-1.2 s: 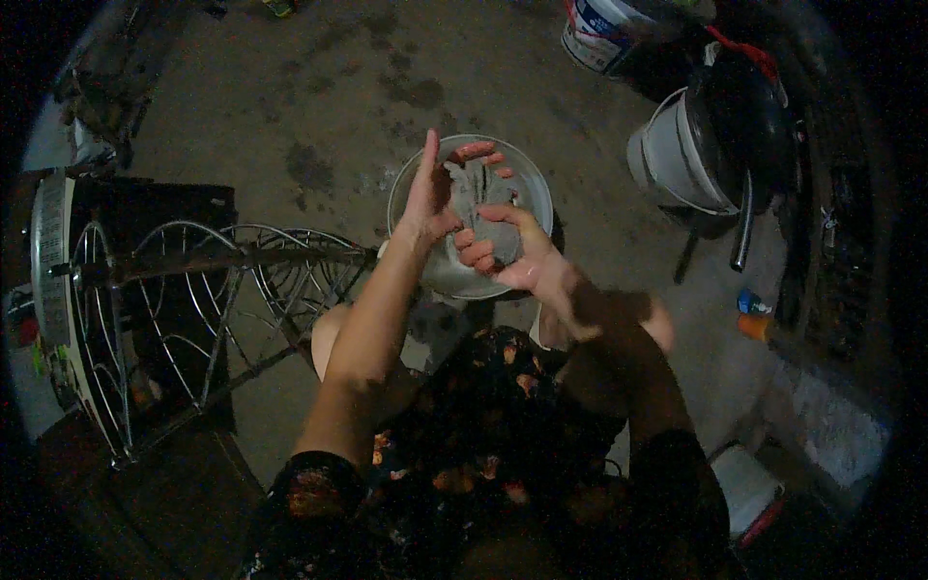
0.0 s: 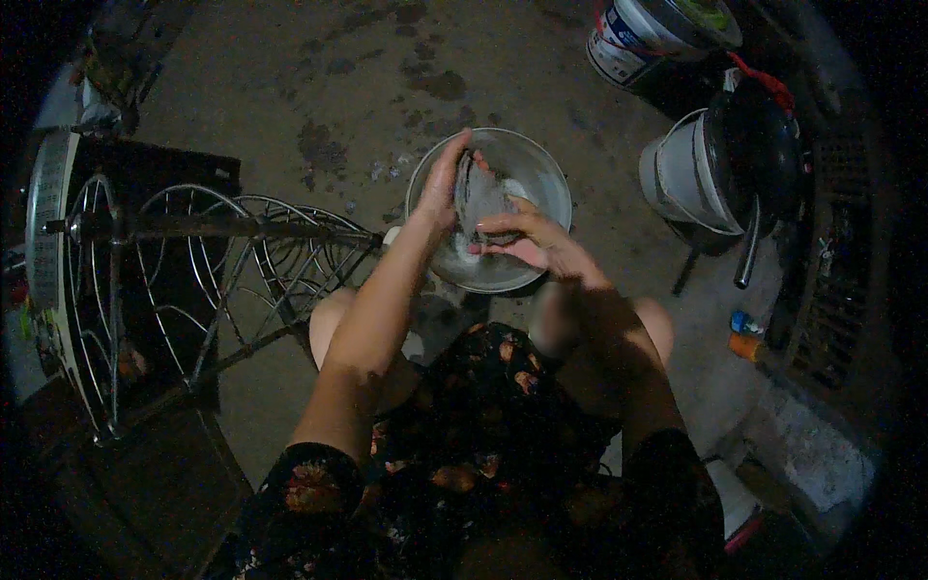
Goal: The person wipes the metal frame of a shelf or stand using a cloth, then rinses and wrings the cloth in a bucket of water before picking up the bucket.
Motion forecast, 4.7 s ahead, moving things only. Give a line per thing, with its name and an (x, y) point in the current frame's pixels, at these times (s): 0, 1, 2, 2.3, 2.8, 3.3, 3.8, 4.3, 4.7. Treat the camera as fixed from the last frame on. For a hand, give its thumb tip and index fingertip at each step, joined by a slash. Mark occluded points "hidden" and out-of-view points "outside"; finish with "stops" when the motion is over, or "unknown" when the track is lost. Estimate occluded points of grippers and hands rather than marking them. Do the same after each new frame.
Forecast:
gray cloth: (481, 199) (480, 234) (490, 158) (471, 170) hidden hidden hidden hidden hidden
white plastic bucket: (490, 210) (490, 210) (493, 222) (485, 229) (520, 164) (524, 22) hidden hidden hidden
left hand: (468, 136)/(478, 159) (464, 184)/(470, 194) (488, 196)/(480, 185) (503, 212)/(477, 191) unknown
right hand: (486, 223)/(477, 204) (472, 254)/(485, 223) (560, 194)/(569, 184) (581, 216)/(589, 211) (614, 182)/(623, 196) (711, 26)/(724, 62) unknown

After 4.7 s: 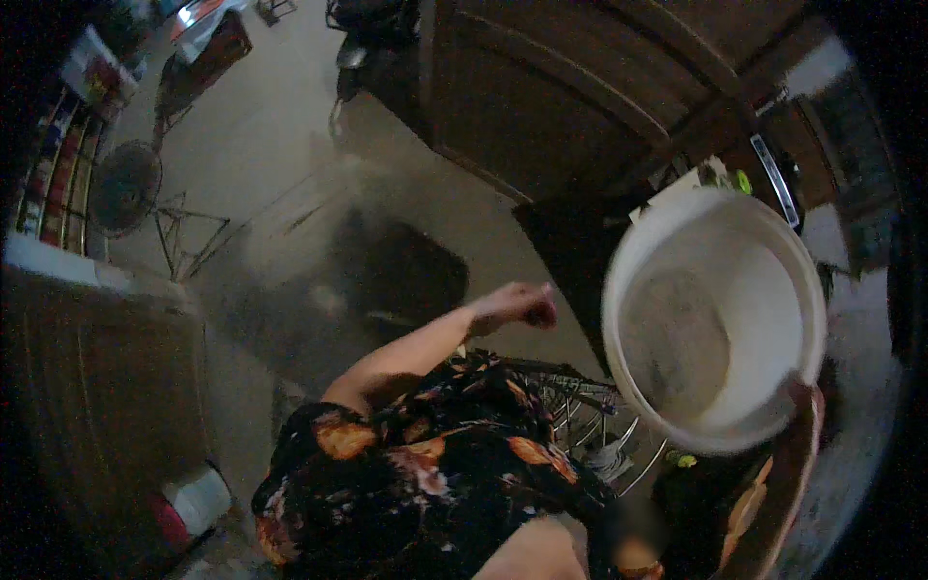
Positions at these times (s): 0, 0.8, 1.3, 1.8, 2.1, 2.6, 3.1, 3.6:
white plastic bucket: (710, 322) (302, 122) (214, 69) (240, 11) outside outside outside outside
left hand: (542, 295)/(546, 320) (266, 154)/(270, 164) (176, 94)/(175, 104) (209, 25)/(204, 31) outside outside outside outside
right hand: (792, 384)/(787, 373) (352, 93)/(352, 100) (257, 48)/(259, 56) (270, 2)/(270, 7) outside outside outside outside

